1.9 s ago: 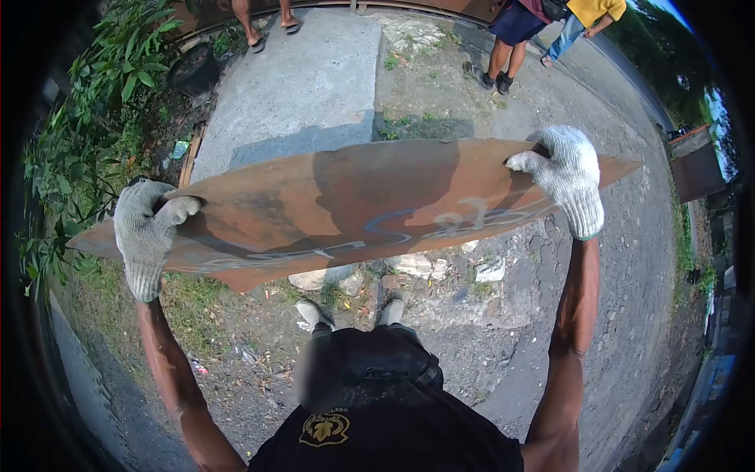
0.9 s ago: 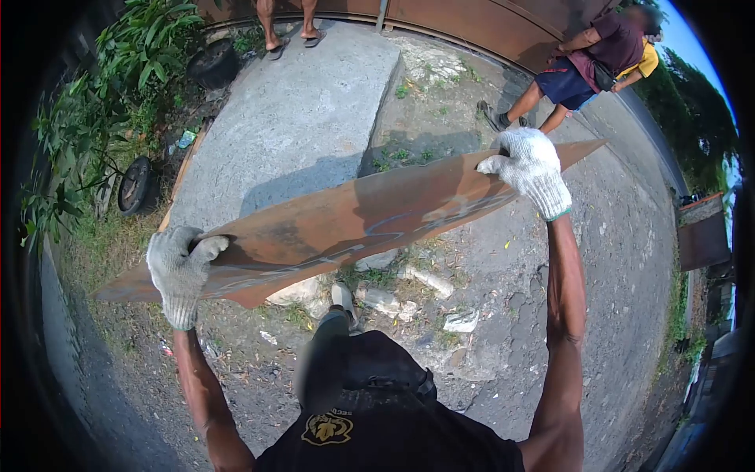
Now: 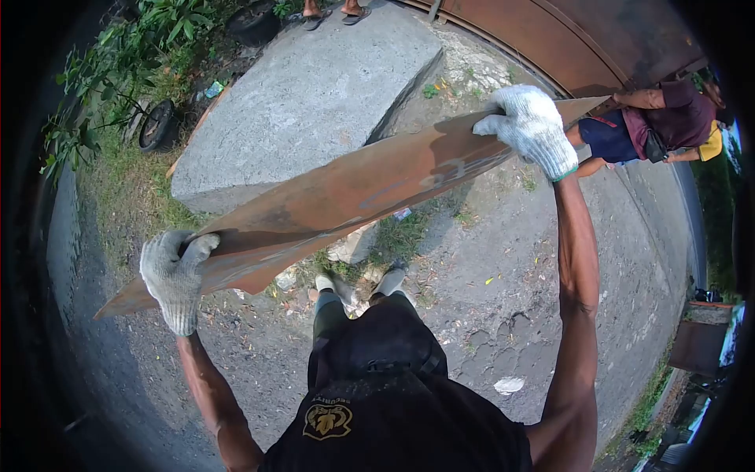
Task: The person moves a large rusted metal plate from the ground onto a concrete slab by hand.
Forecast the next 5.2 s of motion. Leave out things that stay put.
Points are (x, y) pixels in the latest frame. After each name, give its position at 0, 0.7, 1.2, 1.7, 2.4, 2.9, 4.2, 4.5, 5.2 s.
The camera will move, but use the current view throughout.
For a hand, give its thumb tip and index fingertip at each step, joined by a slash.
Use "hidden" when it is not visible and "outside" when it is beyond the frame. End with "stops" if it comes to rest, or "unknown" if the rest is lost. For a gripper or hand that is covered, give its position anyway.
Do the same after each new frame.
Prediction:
large rusted metal plate with graffiti: (348, 210) (345, 186) (347, 155) (337, 156) (302, 185) (283, 191) (256, 192) (260, 194) (277, 203)
left hand: (212, 240)/(191, 240) (251, 198)/(228, 205) (248, 144)/(229, 156) (237, 128)/(216, 141) (192, 154)/(154, 139) (143, 303)/(138, 290) (144, 264)/(147, 258) (155, 256)/(161, 253) (197, 288)/(200, 285)
right hand: (482, 128)/(498, 114) (461, 60)/(475, 49) (429, 30)/(433, 15) (402, 32)/(391, 1) (260, 120)/(253, 96) (263, 131)/(255, 100) (222, 307)/(232, 289) (228, 310)/(238, 291) (254, 330)/(262, 317)

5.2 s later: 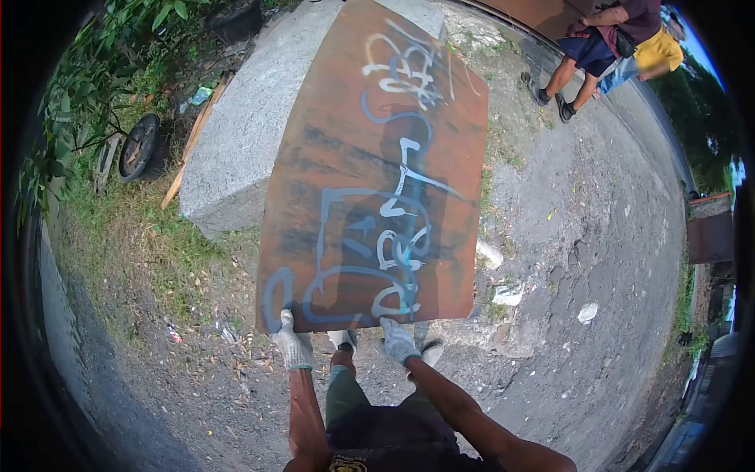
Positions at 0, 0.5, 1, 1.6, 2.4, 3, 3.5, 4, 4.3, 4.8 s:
large rusted metal plate with graffiti: (377, 159) (381, 178) (412, 173) (412, 173) (412, 173) (412, 173) (412, 173) (414, 189) (417, 185) (411, 185)
left hand: (285, 312)/(286, 307) (293, 314)/(294, 311) (368, 371)/(369, 370) (342, 357)/(343, 355) (388, 391)/(391, 398) (318, 363)/(316, 360) (265, 262)/(256, 262) (320, 231)/(318, 236) (295, 224)/(275, 222) (278, 234)/(276, 237)
right hand: (380, 341)/(384, 318) (412, 349)/(415, 334) (490, 379)/(492, 369) (453, 391)/(455, 378) (470, 389)/(468, 381) (459, 382)/(456, 375) (428, 346)/(427, 348) (426, 313)/(421, 320) (427, 311)/(423, 317) (423, 308)/(422, 307)

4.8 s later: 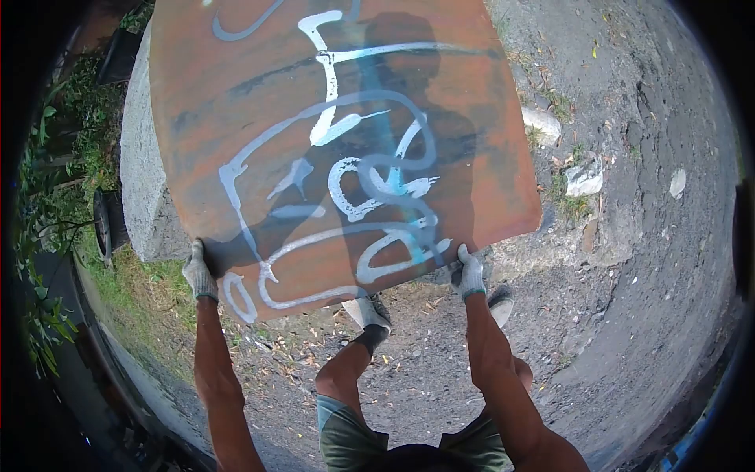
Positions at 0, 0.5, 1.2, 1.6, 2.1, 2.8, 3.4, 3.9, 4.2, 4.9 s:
large rusted metal plate with graffiti: (330, 59) (318, 54) (341, 83) (371, 69) stops
left hand: (195, 240)/(202, 241) (173, 260)/(180, 265) (205, 262)/(210, 269) (285, 362)/(281, 349) (392, 455)/(394, 456) (493, 437)/(486, 432) (470, 456)/(459, 457) (431, 468)/(429, 471) (428, 460)/(428, 461) (444, 468)/outside
right hand: (462, 244)/(460, 243) (488, 269)/(484, 266) (453, 287)/(452, 283) (518, 368)/(525, 345) (567, 443)/(569, 430) (587, 421)/(592, 405) (593, 417)/(595, 403) (573, 418)/(576, 402) (567, 449)/(574, 427) (584, 429)/(584, 420)

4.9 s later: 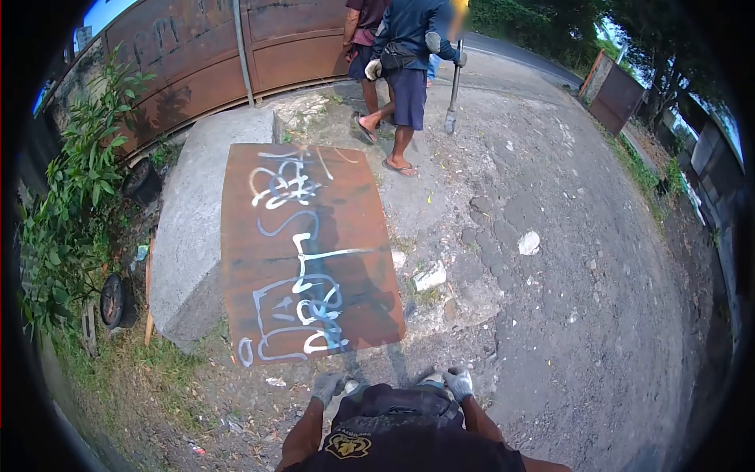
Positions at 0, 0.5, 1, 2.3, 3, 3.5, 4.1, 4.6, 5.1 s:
left hand: (342, 375)/(340, 382) (384, 378)/(384, 381) (429, 353)/(425, 359) (521, 295)/(515, 300) (540, 308)/(539, 315) (527, 268)/(525, 278) (527, 260)/(527, 267) (546, 247)/(544, 252) (547, 241)/(547, 246)
right hand: (444, 373)/(446, 372) (471, 377)/(471, 377) (506, 389)/(502, 390) (564, 350)/(560, 354) (586, 301)/(584, 301) (582, 281)/(579, 283) (565, 261)/(562, 262) (578, 247)/(576, 249) (579, 241)/(576, 244)

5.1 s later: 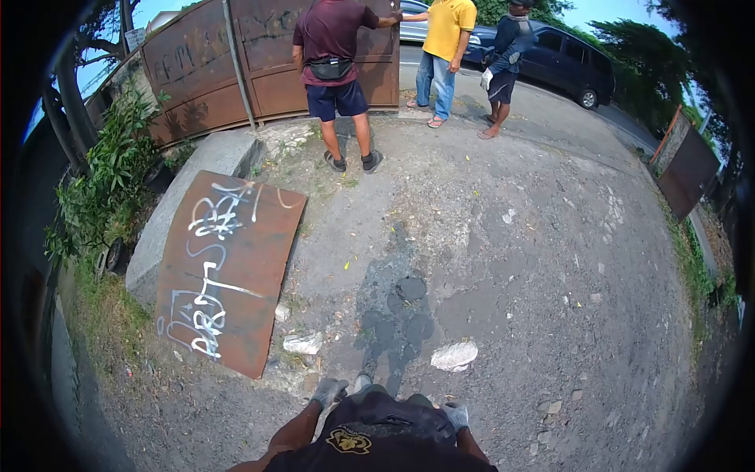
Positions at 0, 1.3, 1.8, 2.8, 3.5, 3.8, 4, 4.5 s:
left hand: (347, 385)/(344, 390) (356, 400)/(356, 401) (366, 394)/(363, 396) (386, 270)/(384, 277) (381, 248)/(381, 255) (356, 224)/(356, 231) (333, 205)/(335, 209) (326, 202)/(328, 205)
right hand: (442, 407)/(443, 407) (454, 410)/(452, 413) (457, 411)/(456, 411) (482, 303)/(480, 306) (466, 219)/(466, 221) (442, 213)/(443, 218) (428, 206)/(431, 209) (400, 182)/(403, 186)

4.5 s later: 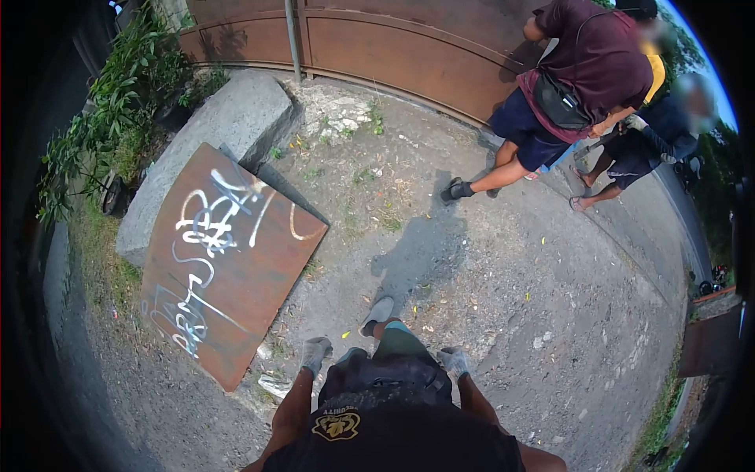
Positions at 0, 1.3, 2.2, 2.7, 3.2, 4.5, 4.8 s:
left hand: (328, 341)/(330, 342) (333, 208)/(334, 213) (351, 199)/(352, 204) (340, 211)/(340, 216) (337, 180)/(337, 187) (336, 166)/(337, 171) (353, 132)/(353, 136)
right hand: (437, 351)/(437, 352) (433, 253)/(438, 257) (450, 221)/(449, 224) (438, 224)/(438, 231) (429, 211)/(428, 217) (430, 201)/(430, 208) (439, 169)/(438, 177)

